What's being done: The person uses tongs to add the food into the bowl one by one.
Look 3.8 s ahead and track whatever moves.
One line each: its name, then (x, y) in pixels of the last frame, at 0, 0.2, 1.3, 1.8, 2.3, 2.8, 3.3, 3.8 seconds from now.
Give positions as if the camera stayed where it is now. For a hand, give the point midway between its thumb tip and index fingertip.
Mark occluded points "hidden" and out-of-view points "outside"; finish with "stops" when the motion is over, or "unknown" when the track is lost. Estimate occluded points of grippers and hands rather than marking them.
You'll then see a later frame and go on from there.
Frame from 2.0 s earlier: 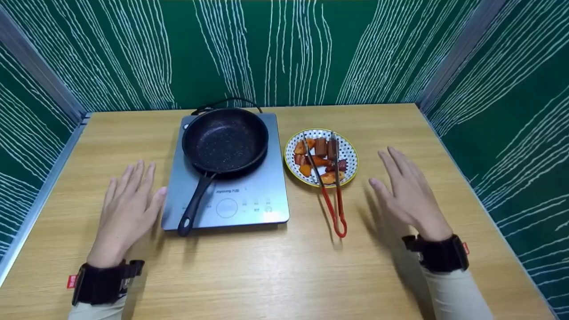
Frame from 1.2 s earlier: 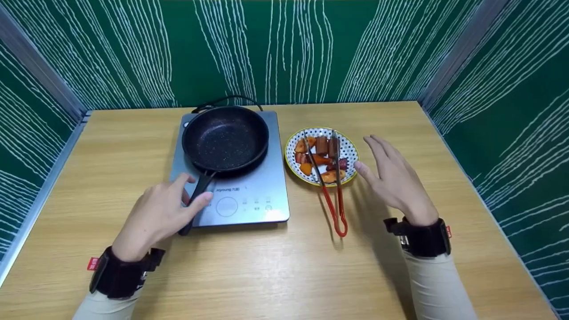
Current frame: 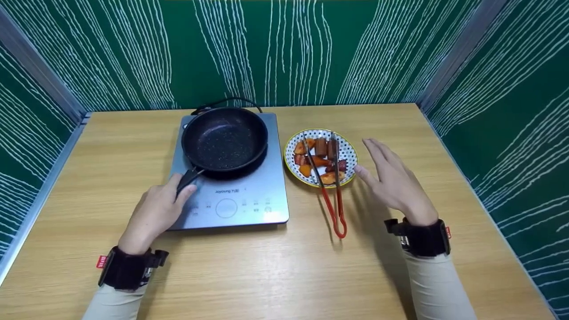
red-handled metal tongs: (330, 183) (330, 183) (330, 183) (331, 181) (336, 179) (341, 180) (356, 170) (366, 158)

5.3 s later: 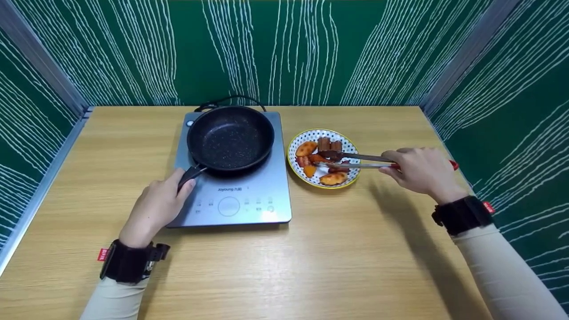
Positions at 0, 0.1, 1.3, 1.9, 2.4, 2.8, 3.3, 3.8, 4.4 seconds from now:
red-handled metal tongs: (378, 162) (377, 163) (359, 142) (307, 132) (286, 133) (280, 129) (280, 129) (285, 128) (324, 130)
chicken drumstick: (319, 159) (319, 159) (295, 128) (250, 124) (237, 127) stops
right hand: (394, 164) (393, 165) (376, 145) (325, 134) (302, 134) (297, 129) (297, 128) (303, 127) (339, 131)

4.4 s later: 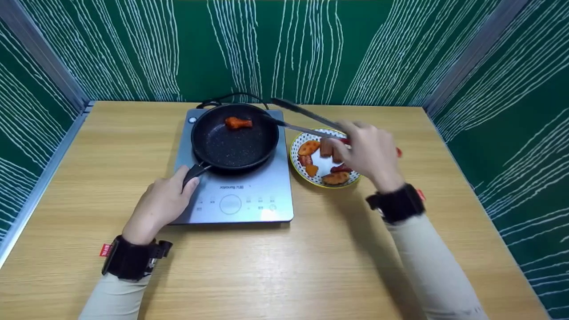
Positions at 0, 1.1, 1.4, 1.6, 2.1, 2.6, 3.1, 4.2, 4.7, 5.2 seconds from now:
red-handled metal tongs: (327, 130) (371, 158) (372, 160) (372, 160) (364, 162) (364, 163) (359, 163) (357, 162) (359, 162) (372, 153)
right hand: (343, 130) (386, 160) (385, 163) (385, 164) (376, 163) (377, 164) (374, 162) (371, 162) (373, 162) (387, 157)

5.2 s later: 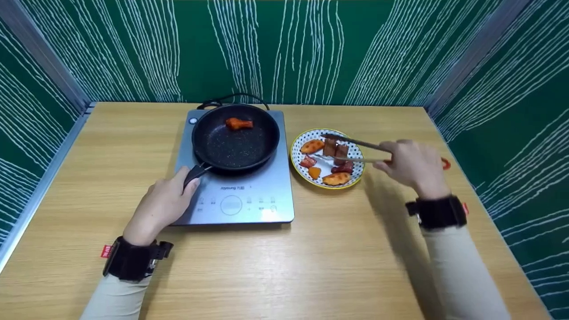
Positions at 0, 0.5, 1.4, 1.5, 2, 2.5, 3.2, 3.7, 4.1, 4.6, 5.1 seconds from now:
red-handled metal tongs: (373, 154) (370, 145) (367, 148) (369, 147) (364, 137) (309, 132) (271, 138) (272, 140) (274, 142) (274, 141) (310, 138)
orange chicken wing: (312, 147) (312, 147) (309, 147) (310, 147) (299, 129) (247, 124) (223, 129) stops
right hand: (388, 157) (381, 147) (382, 149) (382, 148) (378, 138) (323, 133) (288, 136) (286, 139) (289, 140) (289, 139) (325, 139)

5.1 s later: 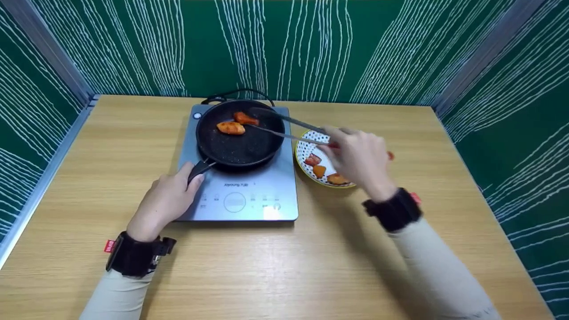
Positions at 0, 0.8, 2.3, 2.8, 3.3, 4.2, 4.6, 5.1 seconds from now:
red-handled metal tongs: (317, 136) (373, 164) (369, 166) (369, 166) (370, 166) (355, 144) (330, 133) (308, 131)
pink pork belly piece: (313, 160) (313, 160) (313, 160) (313, 160) (316, 156) (288, 123) (266, 119) (254, 127)
right hand: (332, 137) (385, 166) (384, 172) (387, 176) (384, 174) (365, 144) (340, 136) (321, 133)

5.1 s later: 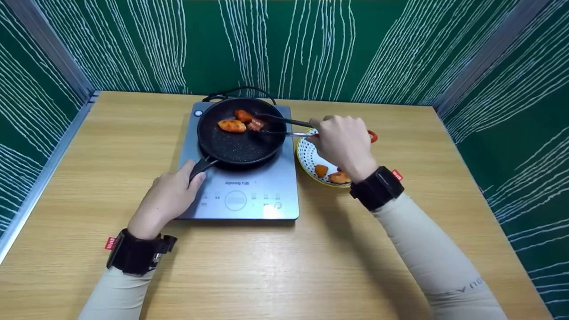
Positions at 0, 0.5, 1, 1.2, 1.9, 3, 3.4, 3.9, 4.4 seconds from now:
red-handled metal tongs: (309, 130) (307, 131) (306, 132) (304, 132) (351, 143) (390, 174) (386, 170) stops
right hand: (323, 132) (321, 132) (320, 132) (318, 132) (360, 144) (399, 177) (394, 173) stops

